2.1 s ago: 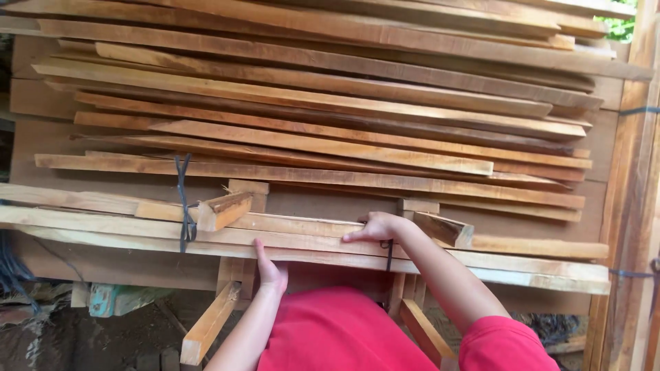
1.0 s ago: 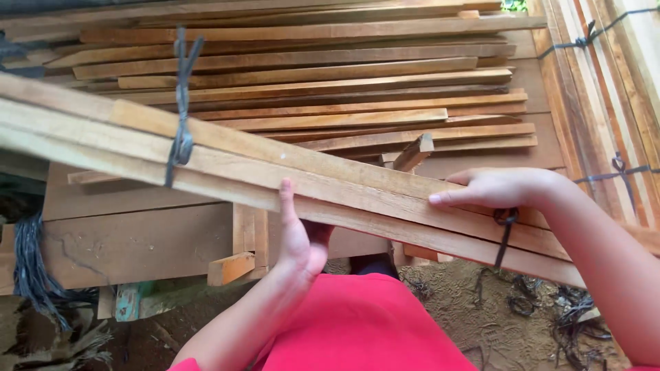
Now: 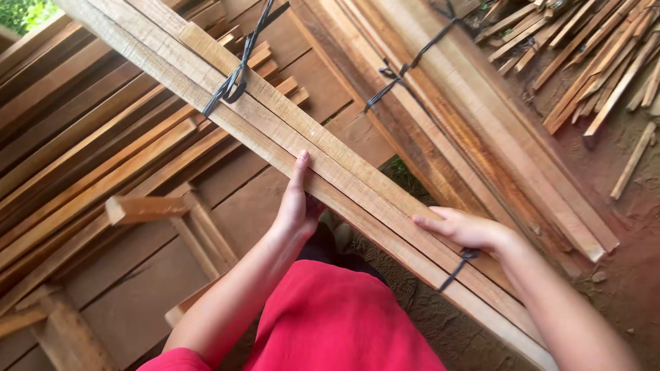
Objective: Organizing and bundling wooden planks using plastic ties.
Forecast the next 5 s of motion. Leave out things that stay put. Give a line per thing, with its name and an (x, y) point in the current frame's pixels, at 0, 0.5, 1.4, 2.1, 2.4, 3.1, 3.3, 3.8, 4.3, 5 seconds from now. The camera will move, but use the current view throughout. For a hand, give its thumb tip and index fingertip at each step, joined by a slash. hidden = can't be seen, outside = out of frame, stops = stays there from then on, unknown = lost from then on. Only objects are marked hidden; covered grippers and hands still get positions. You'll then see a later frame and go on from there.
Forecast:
tied bundle of wooden planks: (332, 182) (313, 118) (295, 92) (297, 81) (293, 79) (305, 75) (312, 79) (336, 24) stops
left hand: (305, 150)/(308, 167) (286, 54)/(285, 84) (289, 27)/(246, 37) (282, 31)/(269, 44) (291, 38)/(265, 46) (276, 72)/(253, 67) (257, 91)/(238, 86) (160, 160)/(149, 153) outside (0, 349)/(6, 346)
right hand: (411, 220)/(417, 233) (358, 142)/(362, 158) (342, 108)/(353, 100) (340, 162)/(371, 118) (333, 158)/(362, 118) (340, 159)/(358, 132) (353, 163)/(366, 138) (313, 174)/(309, 145) (126, 276)/(107, 260) (132, 219)/(149, 214)

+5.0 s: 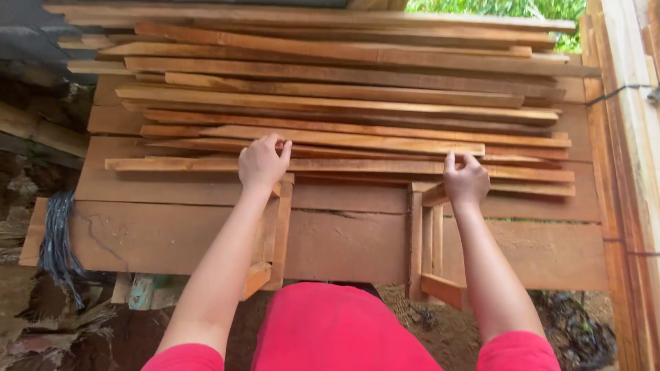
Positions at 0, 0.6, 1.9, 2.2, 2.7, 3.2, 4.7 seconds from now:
orange wooden plank with a knot: (356, 129) (356, 129) (360, 132) (360, 132) (358, 209) (359, 213) (346, 236)
left hand: (288, 145)/(280, 145) (289, 145)/(280, 143) (321, 133)/(315, 126) (317, 132)/(311, 126) (310, 220)/(312, 200) (310, 221)/(313, 209) (322, 247)/(316, 231)
right hand: (448, 155)/(451, 162) (447, 153)/(450, 157) (390, 139)/(399, 134) (414, 139)/(422, 129) (397, 224)/(397, 200) (385, 226)/(387, 214) (367, 247)/(373, 237)

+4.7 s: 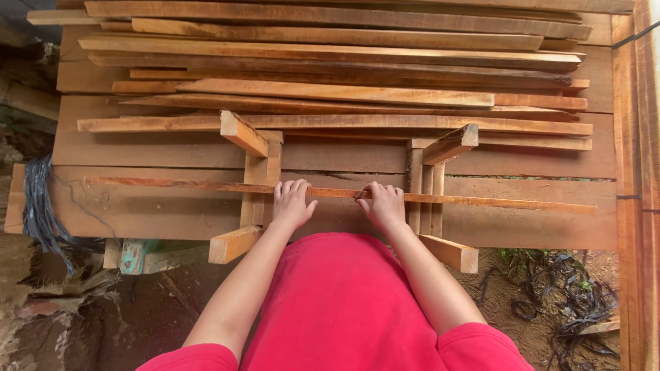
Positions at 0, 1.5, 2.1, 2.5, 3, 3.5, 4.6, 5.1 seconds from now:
orange wooden plank with a knot: (340, 193) (342, 230) (340, 216) stops
long reddish-brown wooden plank: outside outside outside outside (350, 6) (349, 42) (313, 149) (341, 162)
left hand: (315, 203)/(308, 187) (307, 214)/(300, 222) (331, 148)/(324, 153) (326, 28)/(321, 15) (313, 20)/outside (314, 32)/(296, 28) (320, 160)/(316, 145) (317, 170)/(315, 158)
right hand: (361, 203)/(368, 193) (362, 230)/(363, 222) (351, 137)/(354, 135) (393, 38)/(406, 21) (406, 23)/outside (415, 54)/(426, 42) (386, 164)/(388, 148) (376, 172)/(376, 158)

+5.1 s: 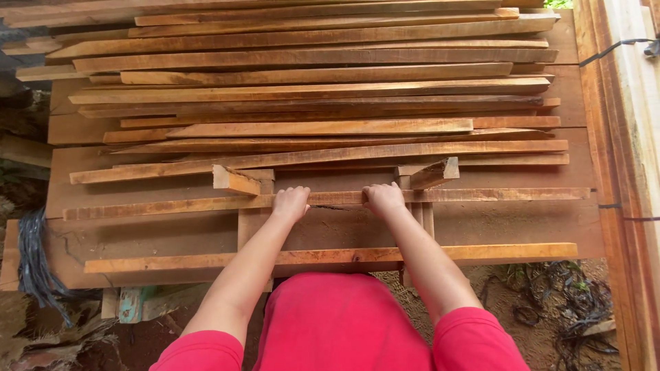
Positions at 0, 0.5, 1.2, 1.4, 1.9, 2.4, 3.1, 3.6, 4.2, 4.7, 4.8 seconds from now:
long reddish-brown wooden plank: (330, 199) (333, 199) (332, 238) (330, 245) (327, 236) (331, 246) (337, 248) (337, 244) (331, 248) (335, 243) (335, 243)
left hand: (307, 208)/(304, 196) (312, 205)/(305, 192) (308, 233)/(303, 232) (311, 247)/(304, 237) (311, 242)/(304, 230) (312, 252)/(312, 236) (315, 269)/(308, 234) (314, 265)/(309, 232) (315, 230)/(309, 236) (328, 180)/(323, 185) (316, 136)/(313, 141)
right hand: (366, 207)/(366, 192) (356, 202)/(366, 191) (355, 238)/(364, 229) (354, 246)/(364, 236) (357, 243)/(366, 232) (352, 252)/(360, 237) (352, 270)/(359, 237) (354, 266)/(361, 233) (349, 237)/(359, 233) (362, 159)/(364, 159) (359, 133)/(364, 129)

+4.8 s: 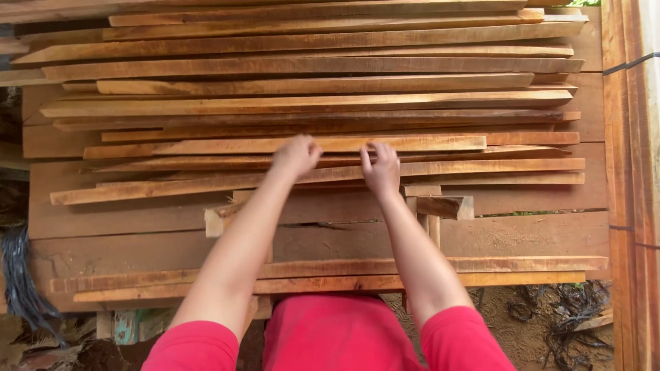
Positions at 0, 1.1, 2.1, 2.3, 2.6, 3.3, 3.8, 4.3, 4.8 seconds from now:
pale yellow wooden plank: (307, 103) (333, 197) (331, 213) (331, 221) (333, 244) (330, 235) stops
left hand: (315, 152)/(310, 154) (276, 214)/(266, 193) (298, 219)/(296, 207) (314, 222)/(303, 209) (310, 234)/(304, 236) (314, 235)/(304, 223) (316, 267)/(308, 252) (314, 261)/(305, 253) (321, 277)/(313, 254)
right hand: (361, 148)/(366, 143) (404, 206)/(410, 185) (377, 221)/(379, 202) (351, 227)/(362, 210) (352, 239)/(360, 237) (350, 239)/(359, 223) (344, 269)/(357, 259) (347, 265)/(358, 254) (343, 276)/(352, 255)

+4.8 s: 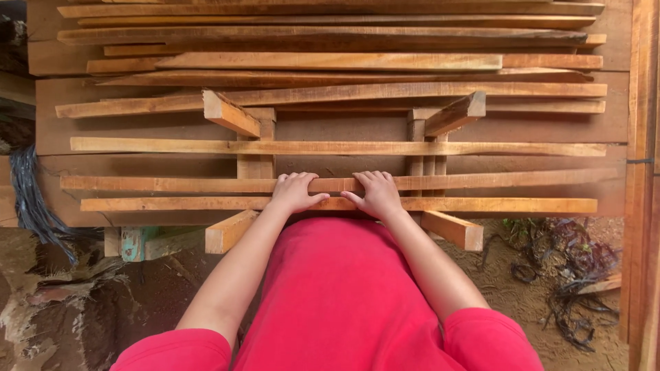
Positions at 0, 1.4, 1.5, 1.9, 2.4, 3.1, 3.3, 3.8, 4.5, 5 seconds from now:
pale yellow wooden plank: (338, 147) (333, 171) (330, 168) (331, 161) (332, 168) (335, 185) (335, 190) (334, 198) stops
left hand: (324, 196)/(316, 177) (324, 175)/(313, 166) (321, 178)/(312, 165) (325, 170)/(319, 153) (325, 176)/(315, 161) (319, 192)/(314, 178) (313, 200)/(311, 183) (311, 211)/(312, 190) (310, 186)/(304, 180) (306, 173)/(301, 172)
right hand: (346, 194)/(355, 175) (356, 175)/(366, 164) (359, 179)/(367, 163) (351, 173)/(362, 154) (353, 174)/(363, 161) (357, 194)/(361, 178) (358, 201)/(358, 184) (363, 209)/(360, 190) (359, 185)/(369, 180) (356, 159)/(364, 160)

